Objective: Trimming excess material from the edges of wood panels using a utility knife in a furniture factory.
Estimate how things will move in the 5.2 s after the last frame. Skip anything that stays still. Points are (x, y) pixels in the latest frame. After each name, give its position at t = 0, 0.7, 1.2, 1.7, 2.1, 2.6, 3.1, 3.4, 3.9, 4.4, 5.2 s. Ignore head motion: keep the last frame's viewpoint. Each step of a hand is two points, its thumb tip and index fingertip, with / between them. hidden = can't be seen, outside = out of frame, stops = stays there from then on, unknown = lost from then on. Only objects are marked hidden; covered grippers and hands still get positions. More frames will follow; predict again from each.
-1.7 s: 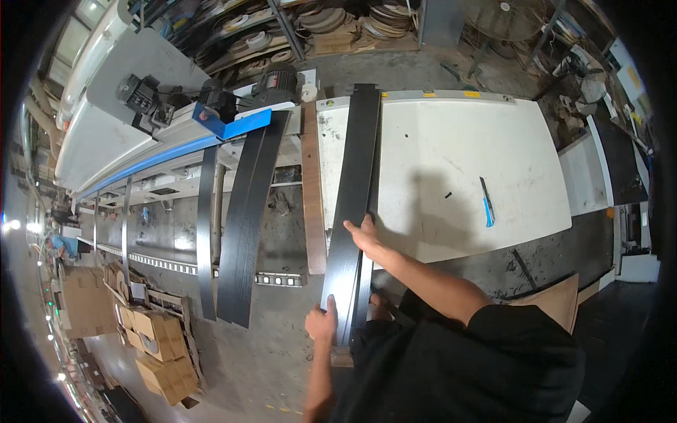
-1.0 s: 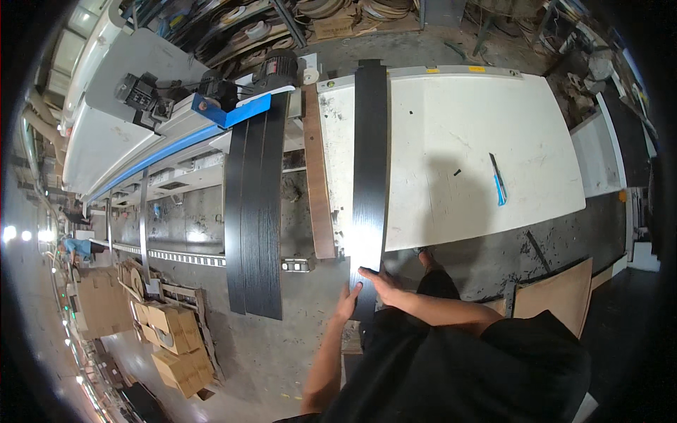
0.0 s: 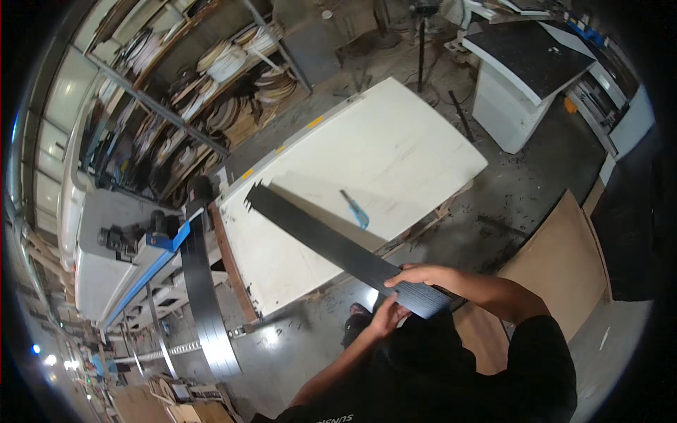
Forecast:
stack of long black-faced wood panels: (336, 250) (377, 230) (434, 193) (440, 178) (438, 186) (439, 175) (440, 171) (439, 173) (439, 170) (436, 177) (432, 171)
left hand: (388, 292)/(399, 292) (341, 235)/(353, 226) (393, 248)/(392, 235) (444, 219)/(441, 217) (391, 310)/(383, 312) (383, 288)/(375, 278) (384, 284)/(379, 273) (386, 286)/(379, 275) (384, 284)/(377, 276) (414, 276)/(378, 262) (420, 266)/(396, 251)
right hand: (385, 285)/(391, 286) (479, 236)/(471, 212) (491, 158)/(467, 140) (471, 117)/(451, 109) (470, 115)/(446, 102) (463, 73)/(456, 81) (467, 71)/(458, 81) (464, 73)/(456, 82) (461, 74)/(457, 75) (456, 178)/(421, 163) (445, 222)/(409, 204)

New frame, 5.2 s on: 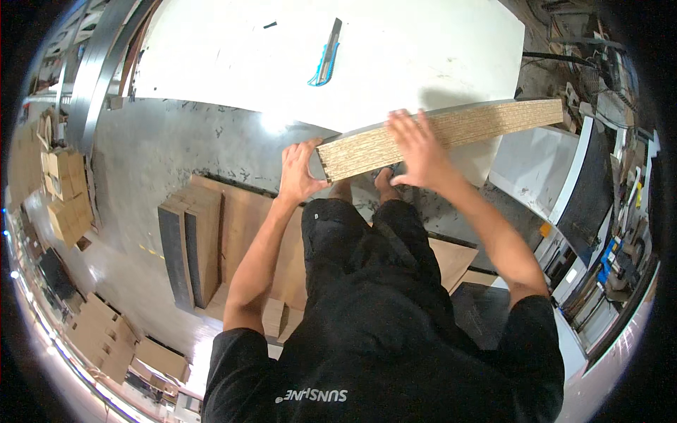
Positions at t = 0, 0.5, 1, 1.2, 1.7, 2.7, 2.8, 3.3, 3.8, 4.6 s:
blue utility knife: (328, 55) (328, 55) (323, 69) (299, 139) (307, 145) (315, 150) (319, 151) (338, 203) (325, 197) (310, 184)
left hand: (328, 179)/(321, 141) (309, 142)/(305, 118) (323, 77)/(310, 74) (294, 130)/(299, 126) (314, 147)/(304, 145) (320, 157)/(312, 155) (325, 155)/(313, 154) (341, 209)/(326, 187) (330, 205)/(322, 183) (320, 187)/(315, 165)
right hand: (395, 176)/(390, 120) (374, 165)/(370, 127) stops

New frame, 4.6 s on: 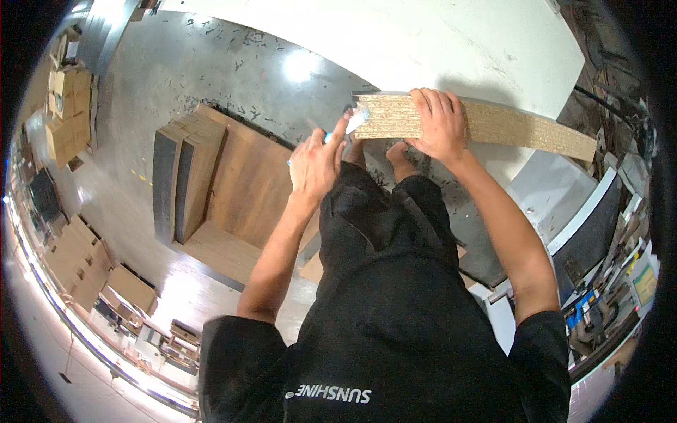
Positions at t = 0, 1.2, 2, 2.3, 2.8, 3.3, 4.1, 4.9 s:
stack of long black-faced wood panels: (484, 122) (482, 123) (481, 121) (480, 122) (480, 121) (479, 121) (492, 124) (501, 124)
blue utility knife: (332, 134) (331, 155) (330, 113) (332, 118) (323, 95) (310, 141) (329, 77) (372, 26)
left hand: (340, 141)/(343, 115) (343, 163)/(347, 137) (332, 121)/(334, 96) (340, 127)/(345, 101) (332, 93)/(336, 70) (325, 152)/(361, 138) (337, 88)/(366, 66) (356, 138)/(342, 89)

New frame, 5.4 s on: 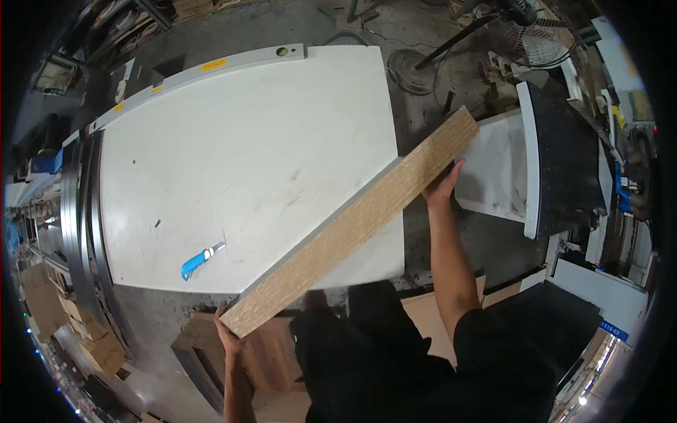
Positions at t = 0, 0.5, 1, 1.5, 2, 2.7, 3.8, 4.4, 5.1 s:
stack of long black-faced wood panels: (357, 220) (360, 220) (369, 239) (355, 217) (339, 231) (325, 233) (341, 224) (344, 223) (328, 232)
blue utility knife: (201, 259) (201, 259) (201, 259) (201, 259) (201, 259) (201, 259) (216, 271) (226, 305) (241, 323)
left hand: (243, 321)/(223, 302) (254, 337)/(228, 310) (246, 314)/(262, 314) (224, 288)/(242, 290) (256, 304)/(227, 281) (212, 269)/(190, 252) (214, 271)/(224, 275) (225, 302)/(224, 293) (255, 316)/(238, 300)
right hand: (467, 163)/(435, 145) (466, 158)/(436, 141) (461, 144)/(456, 148) (447, 120)/(463, 137) (435, 122)/(465, 122) (275, 283)/(251, 249) stops

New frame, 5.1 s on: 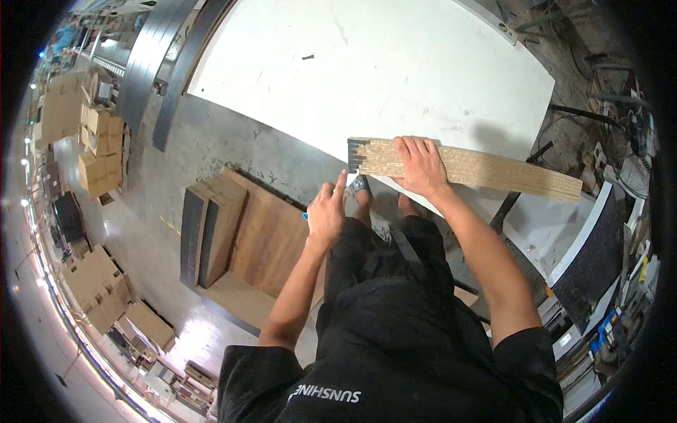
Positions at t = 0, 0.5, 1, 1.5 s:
blue utility knife: (332, 195) (329, 188) (328, 176) (327, 146)
left hand: (346, 196)/(343, 173) (342, 192)/(345, 169) (340, 180)/(343, 157) (333, 145)/(334, 127)

